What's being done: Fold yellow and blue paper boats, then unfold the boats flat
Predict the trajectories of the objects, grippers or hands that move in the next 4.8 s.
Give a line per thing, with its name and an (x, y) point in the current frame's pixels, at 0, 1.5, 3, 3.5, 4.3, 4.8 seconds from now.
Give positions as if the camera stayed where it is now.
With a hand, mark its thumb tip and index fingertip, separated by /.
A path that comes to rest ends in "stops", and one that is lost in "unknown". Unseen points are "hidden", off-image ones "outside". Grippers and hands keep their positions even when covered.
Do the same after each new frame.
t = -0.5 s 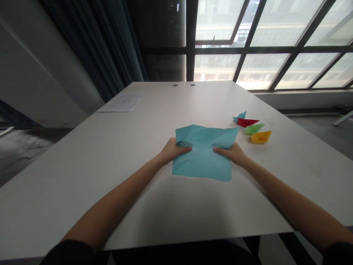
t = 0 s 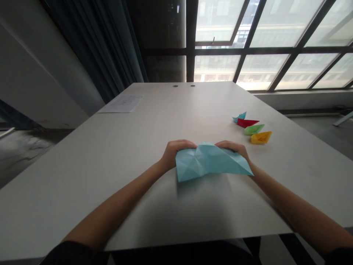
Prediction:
light blue square origami sheet: (208, 160) (207, 164) (207, 156) (206, 161) (205, 149) (207, 147)
left hand: (194, 154)/(197, 149) (195, 159)/(204, 153) (202, 154)/(203, 150) (202, 159)/(204, 156) (197, 143)/(192, 137) (197, 146)/(193, 144)
right hand: (220, 156)/(215, 150) (215, 150)/(213, 149) (215, 155)/(211, 151) (215, 156)/(211, 154) (221, 156)/(217, 153) (223, 156)/(219, 155)

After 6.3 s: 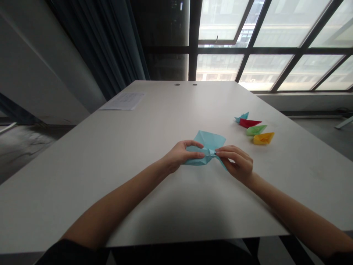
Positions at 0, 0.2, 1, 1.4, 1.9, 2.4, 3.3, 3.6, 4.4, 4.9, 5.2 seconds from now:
light blue square origami sheet: (208, 149) (207, 151) (208, 146) (207, 148) (208, 148) (208, 148) (201, 153) (201, 154) (209, 147) stops
left hand: (207, 156)/(203, 147) (206, 154)/(203, 146) (197, 137)/(194, 137) (196, 142)/(194, 135) (204, 153)/(201, 148) (203, 144)/(197, 138) (197, 139)/(203, 144) (199, 141)/(204, 145) (201, 145)/(199, 141) (194, 139)/(193, 135) (198, 143)/(196, 139)
right hand: (220, 157)/(216, 155) (221, 154)/(217, 153) (225, 153)/(222, 151) (222, 155)/(219, 154) (223, 155)/(220, 155) (222, 155)/(219, 154) (220, 159)/(215, 159) (220, 159)/(215, 160) (225, 148)/(222, 148) stops

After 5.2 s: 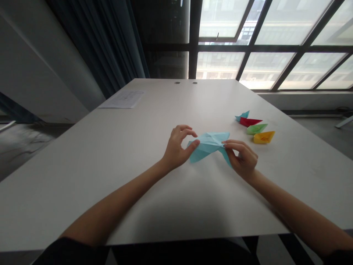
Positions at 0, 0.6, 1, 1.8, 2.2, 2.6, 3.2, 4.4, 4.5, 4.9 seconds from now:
light blue square origami sheet: (209, 146) (217, 143) (212, 156) (207, 164) (206, 160) (202, 151) (201, 142) (201, 149) stops
left hand: (199, 142)/(197, 138) (208, 156)/(214, 148) (205, 164)/(205, 164) (202, 153)/(206, 156) (201, 150)/(203, 151) (193, 139)/(195, 146) (199, 140)/(204, 145) (185, 142)/(184, 149) (184, 142)/(182, 149) (193, 152)/(197, 138)
right hand: (227, 149)/(223, 147) (224, 151)/(220, 148) (219, 153)/(217, 151) (217, 154)/(211, 145) (215, 148)/(207, 144) (220, 143)/(214, 145) (217, 150)/(210, 143) (217, 152)/(215, 148) (217, 151)/(215, 147) (214, 151)/(222, 130)

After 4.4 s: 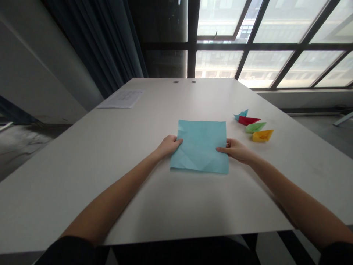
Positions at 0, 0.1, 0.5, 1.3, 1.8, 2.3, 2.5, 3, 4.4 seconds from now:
light blue square origami sheet: (201, 146) (201, 147) (200, 148) (202, 154) (199, 152) (201, 153) (201, 149) (195, 141) (193, 142)
left hand: (185, 141)/(183, 147) (183, 140)/(181, 147) (193, 150)/(196, 136) (195, 166)/(191, 139) (197, 164)/(189, 138) (191, 164)/(195, 148) (187, 177)/(197, 149) (178, 149)/(176, 154) (192, 167)/(193, 149)
right hand: (216, 150)/(214, 146) (216, 148)/(214, 144) (213, 149)/(221, 128) (210, 154)/(208, 139) (210, 159)/(205, 143) (226, 148)/(213, 143) (228, 148)/(215, 142) (219, 153)/(213, 145) (200, 163)/(194, 154)

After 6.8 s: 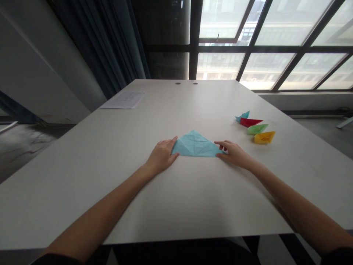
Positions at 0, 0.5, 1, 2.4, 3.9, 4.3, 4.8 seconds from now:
light blue square origami sheet: (195, 145) (196, 141) (197, 151) (196, 149) (196, 161) (198, 159) (195, 167)
left hand: (178, 153)/(178, 138) (176, 150)/(175, 133) (185, 171)/(186, 164) (179, 148)/(179, 142) (185, 155)/(186, 155) (182, 150)/(185, 148) (187, 154)/(189, 156)
right hand: (217, 154)/(214, 144) (221, 148)/(220, 147) (224, 146)/(217, 146) (215, 148)/(212, 141) (209, 155)/(207, 155) (216, 147)/(215, 147) (210, 151)/(209, 153)

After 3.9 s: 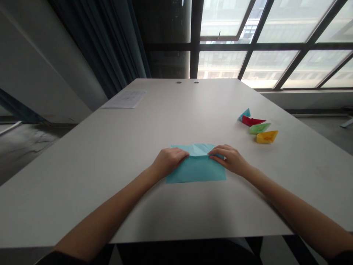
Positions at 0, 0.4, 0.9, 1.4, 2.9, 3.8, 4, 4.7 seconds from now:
light blue square origami sheet: (197, 163) (200, 161) (197, 170) (198, 166) (203, 154) (194, 158) (196, 152) (203, 156)
left hand: (187, 157)/(187, 157) (183, 152)/(186, 149) (189, 157)/(190, 158) (188, 153)/(187, 156) (185, 148)/(188, 151) (188, 148)/(191, 151) (183, 146)/(188, 147) (181, 151)/(181, 148)
right hand: (212, 157)/(209, 156) (220, 149)/(218, 149) (213, 153)/(212, 155) (224, 151)/(216, 141) (222, 142)/(220, 144) (219, 153)/(205, 156) (221, 150)/(209, 144) (220, 158)/(214, 151)

